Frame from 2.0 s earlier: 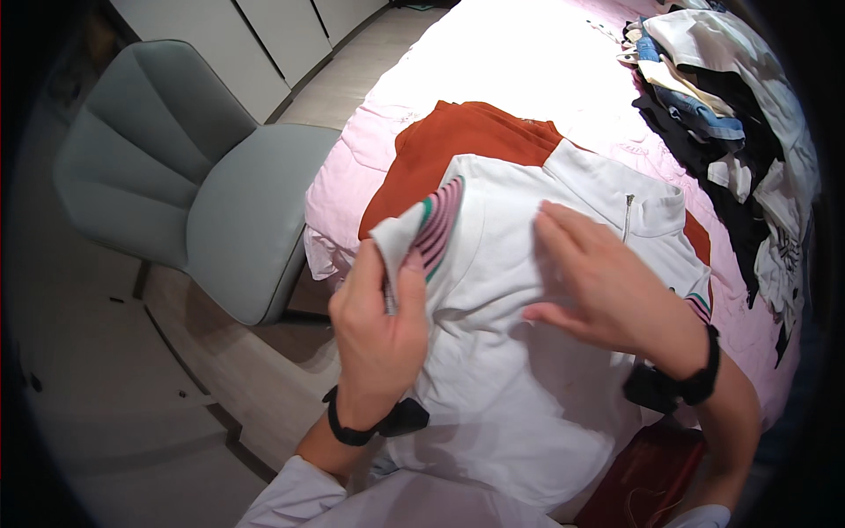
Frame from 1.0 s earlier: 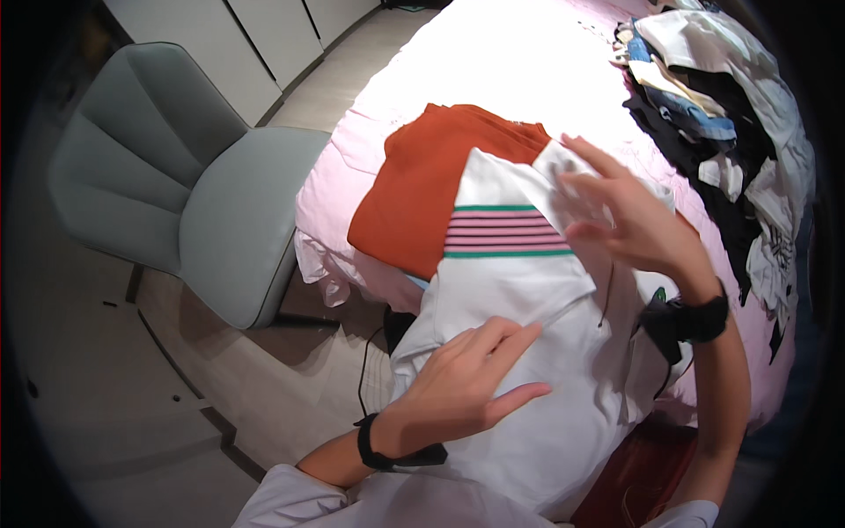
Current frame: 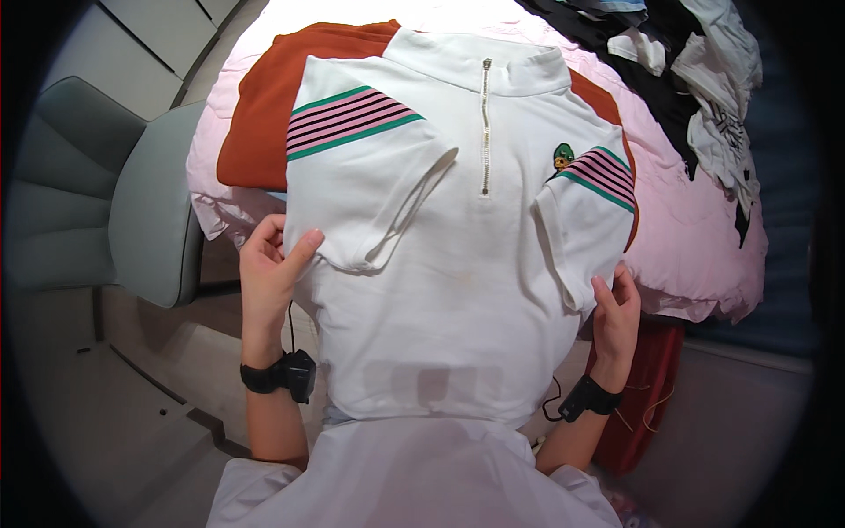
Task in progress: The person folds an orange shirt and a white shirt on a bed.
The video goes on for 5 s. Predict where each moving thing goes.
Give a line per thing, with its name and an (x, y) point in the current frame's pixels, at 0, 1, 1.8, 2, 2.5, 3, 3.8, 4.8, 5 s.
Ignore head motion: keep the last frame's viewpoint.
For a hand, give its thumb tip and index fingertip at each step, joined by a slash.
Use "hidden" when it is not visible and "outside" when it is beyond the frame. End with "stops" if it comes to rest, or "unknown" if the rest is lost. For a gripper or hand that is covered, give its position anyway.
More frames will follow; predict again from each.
white zip-collar shirt with pink stripes: (452, 277) (453, 265) (457, 264) (457, 264) (458, 242) (456, 252) (440, 270) (414, 457) (403, 411)
left hand: (317, 234)/(308, 224) (313, 242)/(286, 196) (244, 208)/(238, 174) (302, 101)/(299, 71) (334, 57)/(327, 69) (234, 170)/(229, 176) (309, 363)/(313, 339) (138, 449)/(169, 443) (88, 389)/(87, 312)
right hand: (596, 277)/(600, 268) (580, 275)/(592, 255) (621, 321)/(620, 243) (660, 194)/(659, 142) (613, 134)/(609, 127) (652, 238)/(653, 238) (551, 394)/(549, 367) (675, 489)/(663, 472) (745, 398)/(738, 346)

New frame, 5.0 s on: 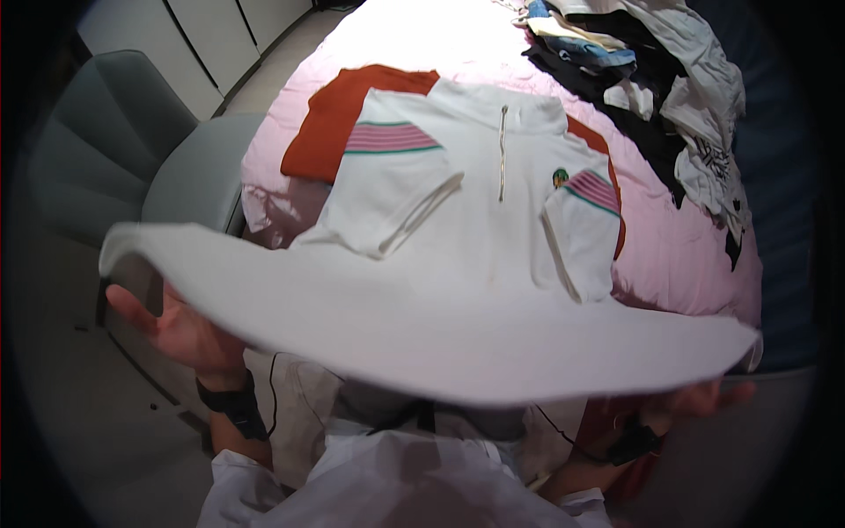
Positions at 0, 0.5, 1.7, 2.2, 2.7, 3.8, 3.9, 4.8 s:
white zip-collar shirt with pink stripes: (465, 277) (467, 175) (451, 185) (457, 181) (460, 176) outside outside (469, 156)
left hand: (116, 305)/(155, 227) (304, 73)/(348, 83) (294, 232)/(284, 206) (289, 217)/(283, 198) (306, 243)/(326, 210) outside outside (374, 160)/(363, 114)
right hand: (740, 376)/(724, 327) (662, 152)/(613, 152) (629, 294)/(623, 275) (629, 285)/(621, 273) (618, 301)/(622, 257) (723, 50)/(713, 31) (723, 97)/(712, 73) (550, 218)/(568, 173)

